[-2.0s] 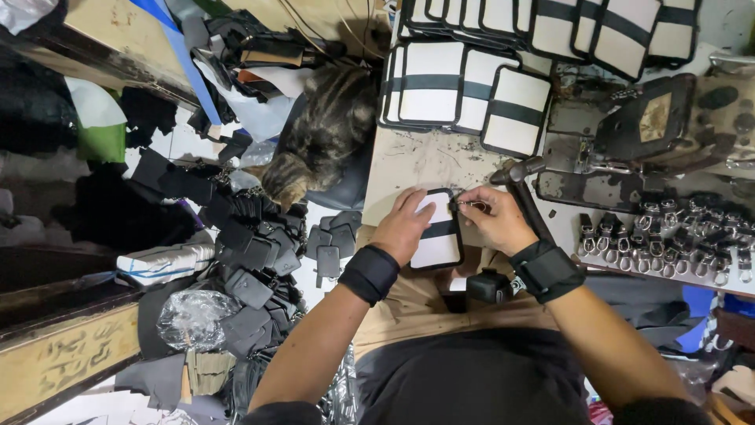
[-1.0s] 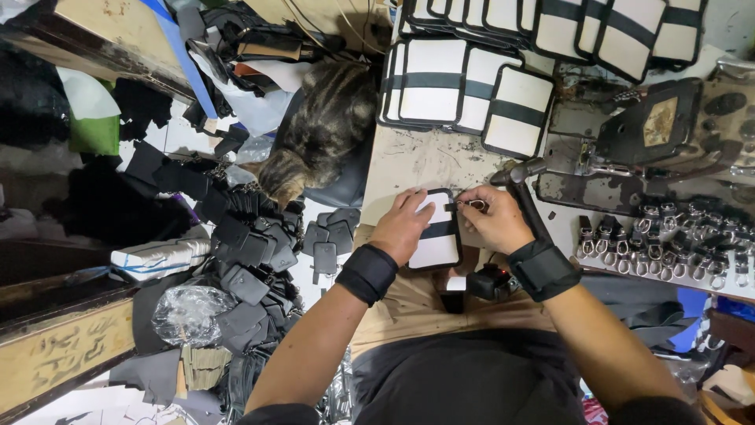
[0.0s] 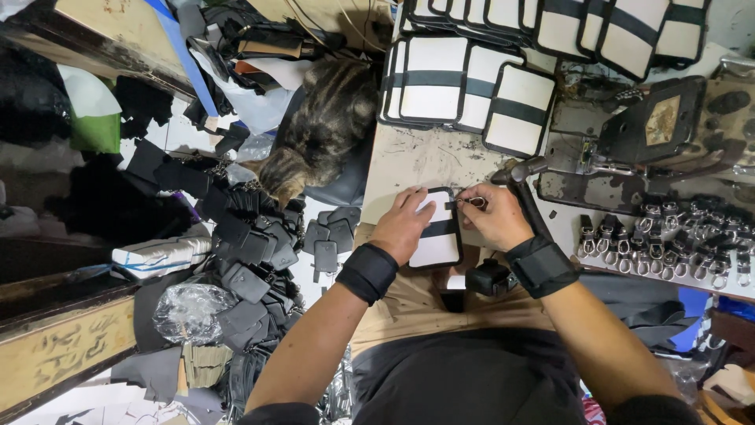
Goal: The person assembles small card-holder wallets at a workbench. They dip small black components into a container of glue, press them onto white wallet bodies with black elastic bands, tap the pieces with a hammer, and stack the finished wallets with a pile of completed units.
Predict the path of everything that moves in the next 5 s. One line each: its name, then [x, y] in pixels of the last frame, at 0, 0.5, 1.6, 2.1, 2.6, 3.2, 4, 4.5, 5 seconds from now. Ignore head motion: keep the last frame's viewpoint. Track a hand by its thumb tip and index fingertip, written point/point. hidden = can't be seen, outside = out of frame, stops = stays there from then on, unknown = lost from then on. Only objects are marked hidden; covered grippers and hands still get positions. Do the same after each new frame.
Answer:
black and white card wallet with elastic band: [434, 228] [434, 228] [432, 229] [432, 229] [433, 229] [433, 229] [443, 214] [422, 187] [421, 190]
metal clasp with black tab: [470, 203] [469, 203] [466, 201] [466, 200] [466, 200] [466, 200] [490, 211] [470, 213] [466, 214]
left hand: [428, 222]/[432, 206] [427, 222]/[433, 207] [413, 223]/[442, 204] [419, 220]/[446, 204] [417, 221]/[441, 204] [421, 219]/[448, 203] [442, 224]/[444, 217] [429, 232]/[440, 216] [427, 239]/[445, 216]
right hand: [463, 206]/[458, 196] [461, 206]/[457, 198] [459, 205]/[456, 196] [458, 203]/[457, 193] [460, 204]/[458, 195] [458, 204]/[456, 194] [491, 218]/[483, 207] [478, 229]/[478, 216] [474, 220]/[465, 209]

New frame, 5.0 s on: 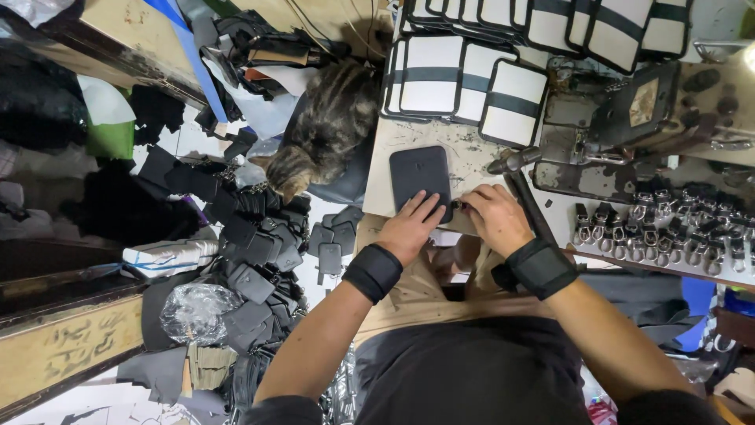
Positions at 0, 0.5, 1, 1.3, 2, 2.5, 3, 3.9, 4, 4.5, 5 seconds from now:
black and white card wallet with elastic band: [420, 184] [419, 185] [419, 185] [419, 185] [418, 184] [411, 170] [435, 221] [437, 239] [438, 241] [430, 234] [428, 228]
metal clasp with black tab: [464, 205] [461, 206] [460, 205] [460, 206] [462, 206] [468, 203] [587, 186] [603, 187] stops
metal clasp with black tab: hidden hidden hidden hidden hidden hidden hidden hidden hidden [642, 199] [657, 192]
left hand: [426, 232]/[443, 209] [424, 237]/[443, 209] [422, 235]/[443, 212] [423, 235]/[443, 213] [428, 232]/[443, 211] [402, 207]/[415, 181] [399, 195]/[412, 176] [406, 210]/[425, 193] [405, 211]/[424, 194] [398, 205]/[416, 186] [399, 199]/[412, 186]
right hand: [470, 211]/[462, 201] [467, 213]/[462, 202] [466, 212]/[460, 202] [466, 210]/[461, 204] [472, 211]/[465, 204] [480, 215]/[476, 200] [583, 189]/[583, 178] [629, 193]/[637, 183] [627, 197]/[635, 189] [625, 211]/[639, 204] [649, 194]/[667, 204]

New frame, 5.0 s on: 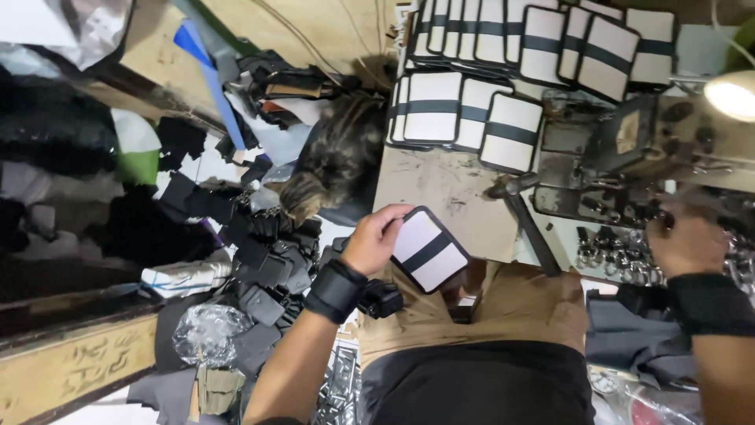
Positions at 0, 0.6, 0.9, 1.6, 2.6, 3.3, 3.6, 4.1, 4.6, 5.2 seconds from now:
black and white card wallet with elastic band: [427, 249] [441, 239] [435, 239] [434, 245] [432, 244] [430, 243] [431, 244] [430, 245] [435, 243] [436, 240]
metal clasp with black tab: [661, 217] [636, 223] [546, 226] [468, 222] [463, 220] stops
left hand: [400, 220]/[412, 209] [409, 212]/[420, 200] [417, 205]/[432, 196] [426, 234]/[431, 227] [417, 243]/[435, 229] [423, 237]/[442, 225] [426, 237]/[444, 226] [427, 246]/[445, 228] [426, 234]/[433, 217] [430, 226]/[428, 211]
right hand: [651, 219]/[671, 229] [634, 232]/[632, 216] [541, 230]/[535, 217] [465, 223]/[465, 214] [459, 222]/[460, 212] [458, 220]/[459, 210] [460, 223]/[458, 214] [460, 222]/[457, 214] [470, 223]/[466, 208] [479, 229]/[470, 201]

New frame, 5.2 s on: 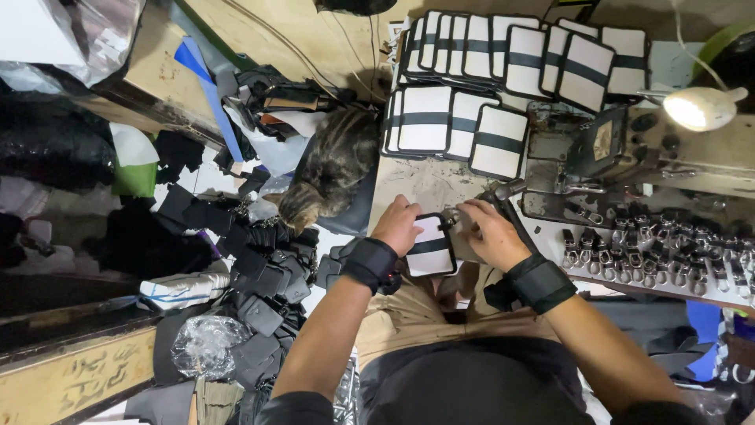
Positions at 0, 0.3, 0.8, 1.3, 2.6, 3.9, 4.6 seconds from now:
black and white card wallet with elastic band: [427, 246] [429, 235] [411, 211] stops
hammer with black handle: [512, 214] [512, 214] [512, 214] [512, 214] [500, 206] [447, 239] [449, 237]
left hand: [421, 232]/[418, 218] [426, 236]/[429, 231] [424, 252]/[429, 238] [418, 256]/[433, 236] [431, 259]/[441, 233] [423, 242]/[431, 220] [420, 241]/[431, 219]
right hand: [467, 233]/[458, 206] [465, 232]/[457, 207] [472, 243]/[464, 224] [458, 242]/[454, 230] [494, 222]/[504, 200] [450, 250]/[462, 237] [455, 251]/[465, 236]

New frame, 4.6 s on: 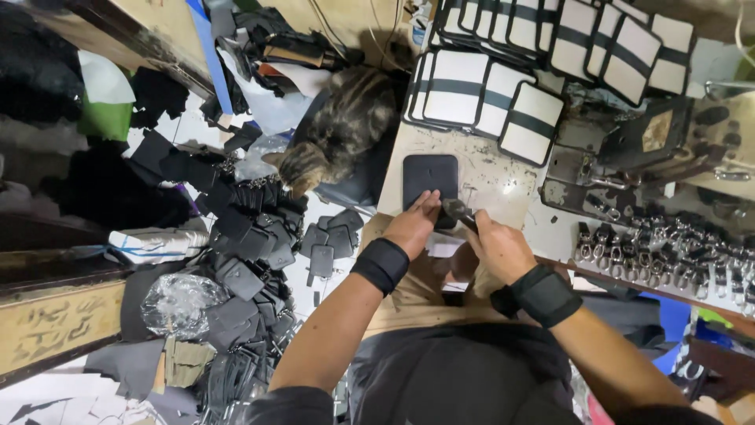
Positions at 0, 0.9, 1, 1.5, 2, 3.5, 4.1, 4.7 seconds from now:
black and white card wallet with elastic band: [429, 190] [436, 195] [437, 196] [448, 195] stops
hammer with black handle: [470, 222] [518, 208] [537, 208] stops
left hand: [426, 225]/[441, 203] [432, 230]/[440, 202] [435, 227]/[443, 202] [418, 263]/[431, 232] [418, 275]/[433, 236] [411, 283]/[406, 258] [411, 286]/[410, 254] [425, 262]/[421, 232]
right hand: [467, 238]/[479, 224] [504, 225]/[508, 206] [492, 233]/[492, 223] [495, 258]/[497, 248] [492, 263]/[496, 254] [517, 269]/[523, 262] [517, 268]/[529, 259] [529, 282]/[526, 272]

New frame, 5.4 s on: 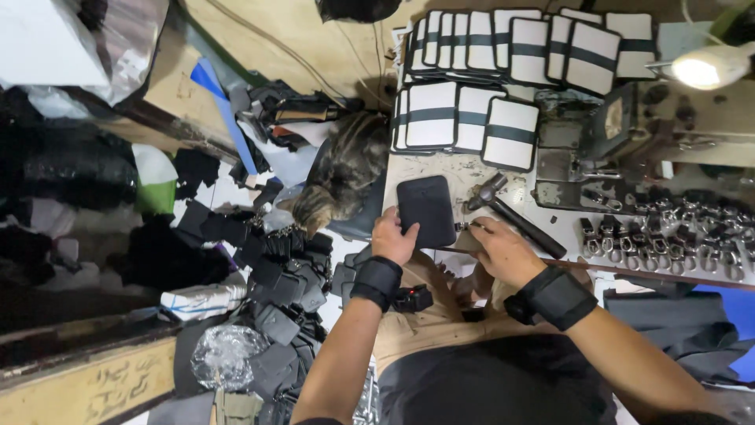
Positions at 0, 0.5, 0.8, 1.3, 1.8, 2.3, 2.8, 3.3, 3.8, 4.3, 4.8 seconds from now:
black and white card wallet with elastic band: [426, 211] [356, 224] [306, 270] hidden hidden hidden hidden hidden hidden hidden hidden
hammer with black handle: [514, 216] [514, 216] [514, 216] [514, 216] [514, 216] [514, 216] [514, 216] [514, 216] [502, 219] [501, 230] [507, 226]
left hand: [417, 227]/[395, 210] [348, 234]/[343, 233] [296, 282]/[291, 281] [309, 282]/[302, 276] [476, 200]/[474, 187] [480, 190]/[476, 174] [481, 198]/[478, 180] [476, 196]/[478, 178] [475, 197]/[482, 183] [472, 217]/[475, 202] [468, 220]/[474, 201]
right hand: [479, 256]/[469, 228] [476, 255]/[471, 233] [478, 254]/[473, 234] [504, 239]/[503, 222] [575, 239]/[577, 225] [571, 252]/[571, 240] [562, 262]/[561, 244] [554, 263]/[553, 245] [518, 255]/[520, 239] [518, 265]/[517, 246] [526, 261]/[520, 237]

